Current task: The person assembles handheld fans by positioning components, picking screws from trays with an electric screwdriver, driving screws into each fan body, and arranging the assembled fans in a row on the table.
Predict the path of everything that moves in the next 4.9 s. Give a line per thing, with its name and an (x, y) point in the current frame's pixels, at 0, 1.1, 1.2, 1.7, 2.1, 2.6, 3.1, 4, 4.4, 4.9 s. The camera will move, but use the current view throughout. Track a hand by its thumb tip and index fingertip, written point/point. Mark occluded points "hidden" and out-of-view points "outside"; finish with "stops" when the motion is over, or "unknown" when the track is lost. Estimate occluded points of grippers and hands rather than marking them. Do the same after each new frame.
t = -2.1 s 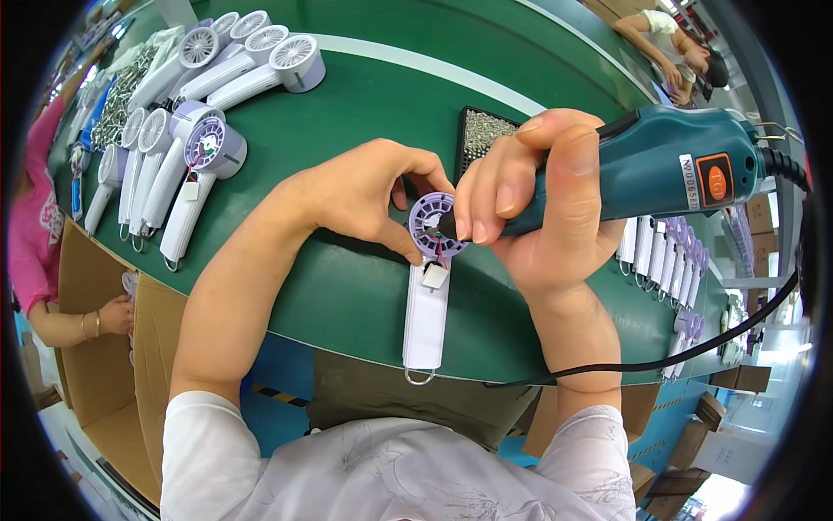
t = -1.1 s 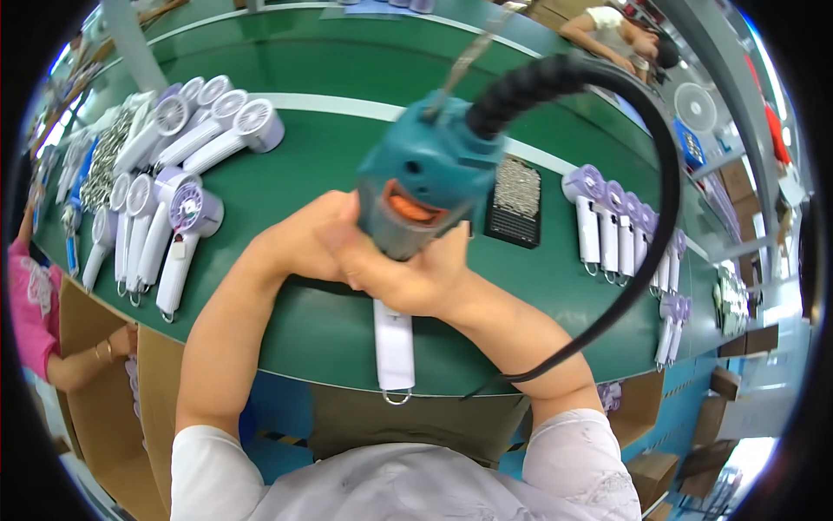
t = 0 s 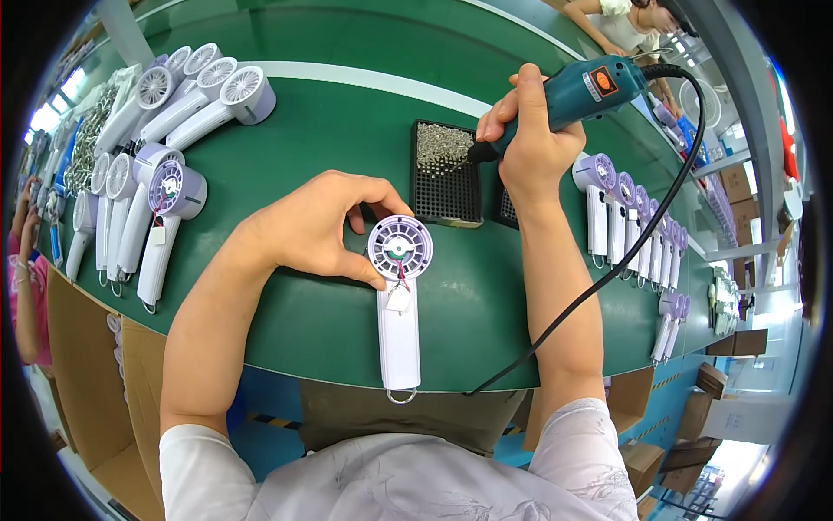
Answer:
teal electric screwdriver: (569, 100) (547, 83) (560, 90) (576, 110) (532, 77) (563, 93) (612, 118) (588, 161) (519, 138) (509, 110)
right hand: (526, 71)/(512, 86) (493, 64)/(487, 85) (511, 61)/(501, 85) (542, 86)/(528, 95) (466, 70)/(466, 89) (519, 64)/(509, 77) (585, 66)/(552, 76) (513, 135)/(469, 116) (393, 141)/(406, 139) (400, 130)/(405, 134)

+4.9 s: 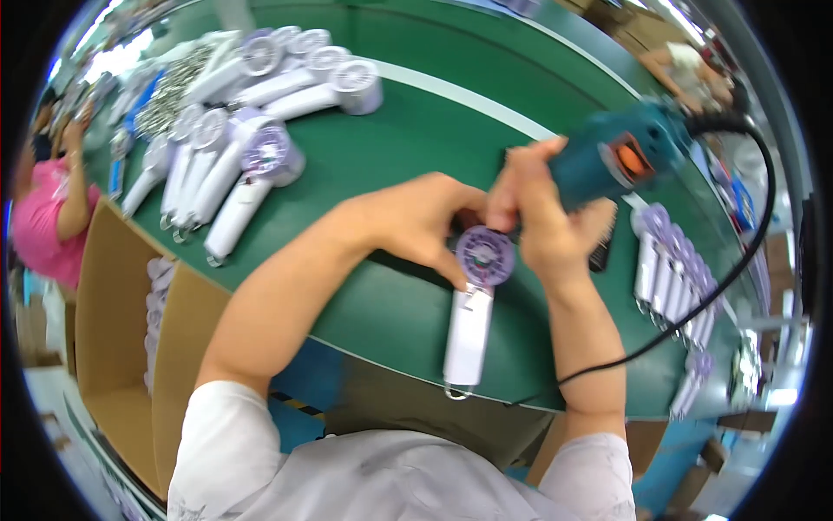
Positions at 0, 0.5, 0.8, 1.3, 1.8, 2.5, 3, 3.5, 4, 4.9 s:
teal electric screwdriver: (605, 159) (629, 169) (667, 166) hidden hidden (640, 158) (671, 174) (688, 206) (690, 212) (692, 221)
right hand: (519, 155)/(520, 160) (547, 153)/(538, 149) (641, 127)/(625, 132) unknown

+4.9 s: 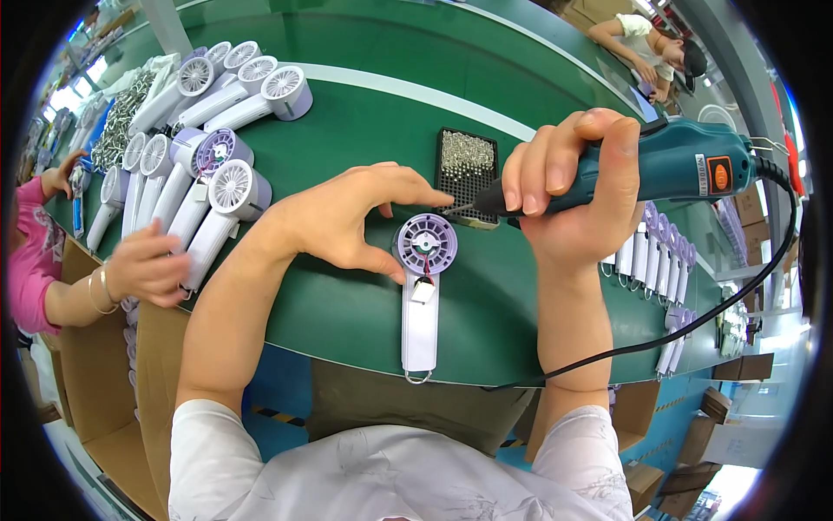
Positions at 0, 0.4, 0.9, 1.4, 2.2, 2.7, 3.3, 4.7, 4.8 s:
teal electric screwdriver: (631, 167) (617, 156) (601, 149) (571, 164) (558, 191) (541, 287) (433, 321) (664, 360) (667, 357)
white and purple handheld fan: (422, 290) (426, 288) (424, 288) (424, 287) (452, 278) (452, 266) (417, 270) (668, 336) (669, 331)
left hand: (405, 272)/(451, 198) (402, 269)/(442, 214) (402, 268)/(440, 214) (401, 269)/(437, 212) (429, 265)/(457, 214) (431, 262)/(452, 208) (399, 269)/(412, 213) (416, 316)/(411, 299) (335, 277)/(323, 259)
right hand: (636, 135)/(583, 115) (578, 139)/(529, 133) (554, 140)/(508, 141) (473, 179)/(472, 181) (512, 188)/(505, 184) (514, 308)/(530, 274) (453, 343)/(472, 311) (655, 360)/(661, 363) (661, 354)/(669, 358)

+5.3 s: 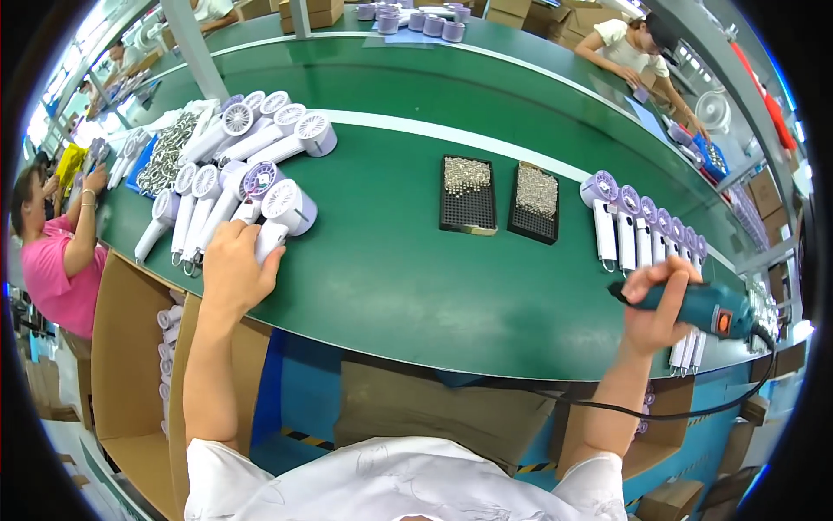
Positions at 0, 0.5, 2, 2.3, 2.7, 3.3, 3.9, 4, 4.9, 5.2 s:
teal electric screwdriver: (692, 306) (590, 129) (539, 129) (537, 128) (522, 121) (532, 127) (525, 151) (518, 154) (493, 165) (509, 180)
white and purple handheld fan: (273, 232) (392, 198) (413, 202) (414, 200) (416, 199) (411, 193) (405, 189) (406, 189) (403, 188) (419, 192)
left hand: (275, 251)/(262, 228) (385, 192)/(415, 204) (423, 243)/(404, 231) (424, 244)/(408, 234) (433, 232)/(417, 234) (430, 224)/(420, 228) (427, 217)/(419, 226) (427, 216)/(420, 225) (427, 216)/(421, 225) (446, 224)/(436, 231)
right hand: (681, 276)/(678, 255) (567, 97)/(549, 94) (504, 109)/(499, 117) (502, 110)/(498, 118) (473, 116)/(474, 129) (489, 113)/(489, 121) (504, 137)/(474, 136) (481, 142)/(466, 141) (437, 167)/(443, 183) (463, 180)/(470, 183)

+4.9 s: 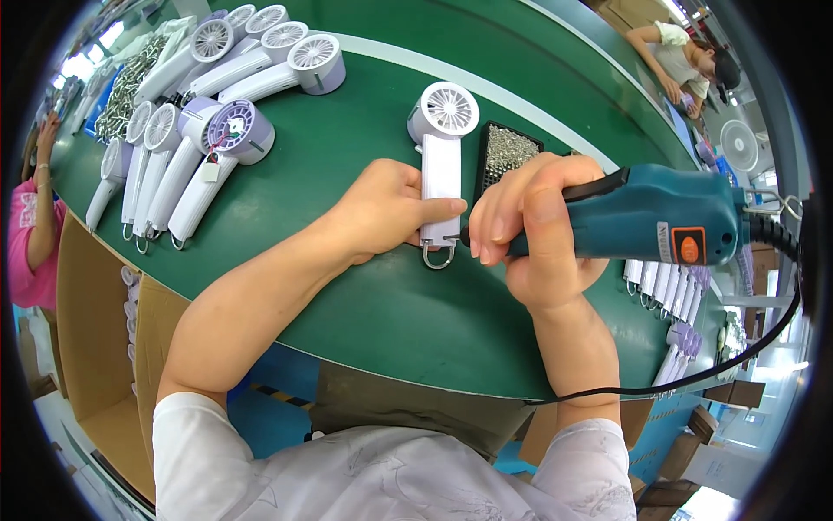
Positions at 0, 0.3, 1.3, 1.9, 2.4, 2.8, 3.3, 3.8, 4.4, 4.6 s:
teal electric screwdriver: (625, 218) (625, 233) (494, 169) (495, 170) (499, 175) (713, 175) (649, 140) (639, 137) (633, 138) (653, 145)
white and purple handheld fan: (441, 164) (464, 170) (401, 263) (432, 279) (435, 279) (456, 297) (456, 299) (457, 299) (462, 304) (463, 304)
left hand: (463, 204)/(448, 209) (484, 217)/(466, 218) (363, 300)/(360, 279) (414, 251)/(444, 171) (428, 261)/(450, 197) (450, 278)/(472, 214) (451, 279)/(479, 221) (451, 279)/(480, 221) (457, 287)/(479, 225) (457, 288)/(479, 225)
right hand: (543, 185)/(536, 205) (565, 209)/(566, 209) (461, 208)/(480, 211) (470, 216)/(485, 212) (480, 234)/(496, 216) (672, 139)/(654, 127) (625, 102)/(600, 102) (615, 101)/(593, 106) (588, 101)/(580, 107) (613, 106)/(600, 109)

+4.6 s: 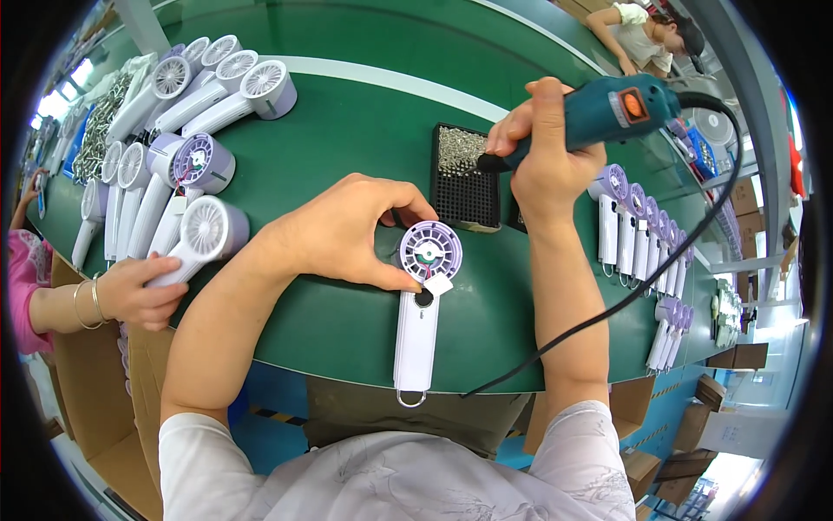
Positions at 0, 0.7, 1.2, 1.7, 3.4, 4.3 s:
teal electric screwdriver: (592, 115) (616, 170) (581, 176) (507, 174) (659, 209) (681, 238)
white and purple handheld fan: (422, 302) (422, 303) (423, 303) (418, 313) hidden (444, 314)
left hand: (413, 287)/(428, 223) (415, 285)/(427, 223) (412, 285)/(421, 224) (401, 273)/(427, 203) unknown
right hand: (542, 82)/(531, 88) (575, 161)/(496, 132) (450, 187)/(443, 164) (374, 232)/(398, 212) (637, 182)/(623, 182) (672, 198)/(650, 188)

